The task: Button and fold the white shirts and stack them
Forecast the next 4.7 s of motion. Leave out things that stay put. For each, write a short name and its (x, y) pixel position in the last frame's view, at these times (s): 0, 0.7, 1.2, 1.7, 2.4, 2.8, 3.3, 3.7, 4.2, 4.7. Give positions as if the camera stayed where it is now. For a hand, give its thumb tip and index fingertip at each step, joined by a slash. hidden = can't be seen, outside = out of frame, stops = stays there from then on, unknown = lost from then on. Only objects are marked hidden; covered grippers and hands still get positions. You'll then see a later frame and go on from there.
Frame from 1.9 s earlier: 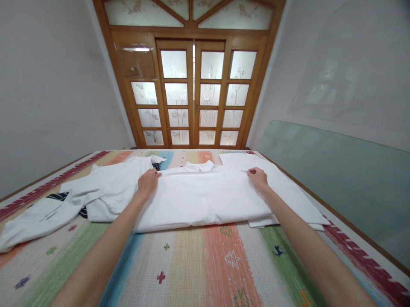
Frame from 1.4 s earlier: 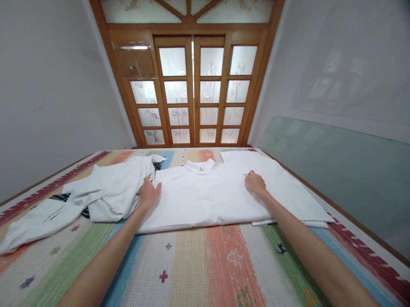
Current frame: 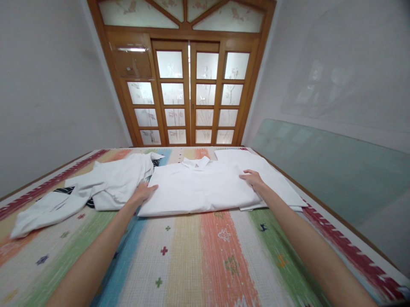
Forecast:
white collared shirt: (199, 188) (200, 191) (203, 204) (203, 204) (202, 190) (201, 194) stops
left hand: (157, 186)/(156, 189) (156, 190)/(152, 192) (154, 201)/(148, 201) (151, 194)/(149, 195) (150, 173)/(148, 172) (154, 180)/(153, 182) (155, 175)/(153, 178) (157, 178)/(154, 180) stops
right hand: (239, 176)/(240, 174) (241, 183)/(241, 181) (253, 195)/(257, 197) (255, 190)/(257, 190) (245, 165)/(246, 166) (241, 173)/(241, 174) (244, 173)/(246, 174) (245, 175)/(247, 177) stops

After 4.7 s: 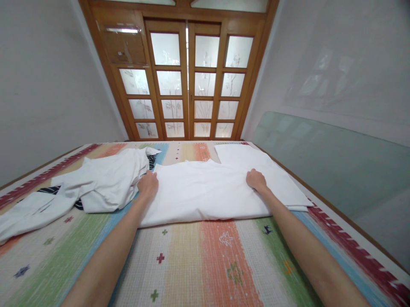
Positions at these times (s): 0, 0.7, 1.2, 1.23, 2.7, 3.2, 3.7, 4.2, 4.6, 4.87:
left hand: (154, 174)/(150, 176) (152, 175)/(148, 178) (153, 178)/(148, 179) (153, 178)/(148, 179) (173, 220)/(173, 198) (186, 195)/(179, 183) (177, 183)/(171, 176) (195, 177)/(194, 169) (181, 178)/(177, 172) (168, 180)/(163, 173)
right hand: (249, 173)/(250, 175) (248, 172)/(250, 175) (248, 173)/(250, 173) (248, 173)/(251, 172) (236, 202)/(235, 188) (221, 185)/(221, 177) (226, 171)/(231, 165) (195, 176)/(193, 167) (216, 174)/(218, 167) (231, 170)/(236, 165)

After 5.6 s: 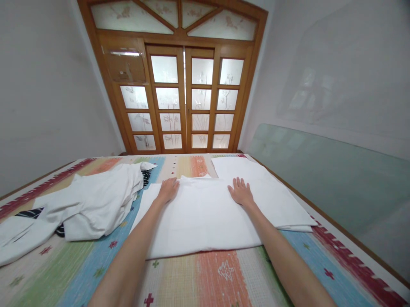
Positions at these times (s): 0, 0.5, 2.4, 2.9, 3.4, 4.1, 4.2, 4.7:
right hand: (229, 187)/(234, 179) (230, 187)/(234, 180) (184, 177)/(185, 180) (184, 176)/(185, 179) (184, 178)/(184, 170) (183, 178)/(182, 169) (183, 178)/(181, 171) (185, 176)/(182, 172)

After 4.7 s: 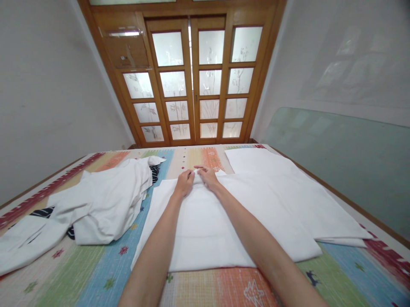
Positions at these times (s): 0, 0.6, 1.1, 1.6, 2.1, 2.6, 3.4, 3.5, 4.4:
right hand: (196, 171)/(193, 167) (202, 171)/(200, 165) (220, 170)/(222, 174) (223, 171)/(223, 172) (225, 172)/(222, 170) (225, 174)/(221, 172) (225, 174)/(226, 174) (224, 174)/(225, 175) (228, 175)/(227, 170)

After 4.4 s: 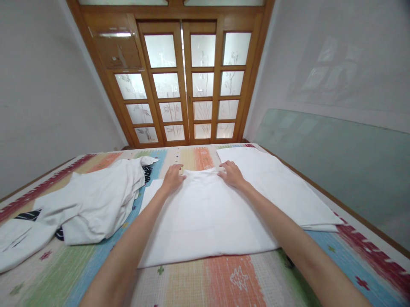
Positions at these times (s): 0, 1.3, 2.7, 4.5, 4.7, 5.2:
white collared shirt: (205, 210) (203, 209) (203, 209) (199, 218) (204, 221) (200, 225)
left hand: (185, 177)/(185, 169) (185, 215)/(183, 201) (218, 260)/(219, 243) (171, 261)/(178, 260) (167, 255)/(174, 253) (156, 208)/(157, 205)
right hand: (219, 173)/(218, 169) (212, 213)/(209, 198) (207, 200)/(204, 188) (216, 185)/(220, 181) (226, 193)/(230, 185) (233, 206)/(240, 202)

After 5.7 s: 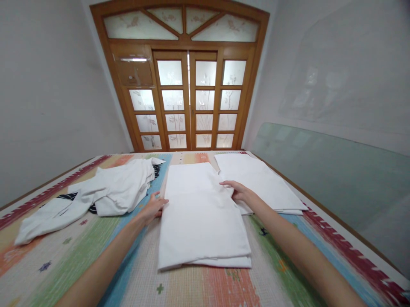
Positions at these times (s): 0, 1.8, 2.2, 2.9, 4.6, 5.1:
white collared shirt: (199, 207) (258, 169) (254, 180) (255, 178) (251, 177) (251, 177)
left hand: (169, 200)/(162, 192) (236, 167)/(223, 155) (237, 176)/(224, 168) (243, 190)/(235, 178) (251, 215)/(243, 206) (243, 210)/(243, 211)

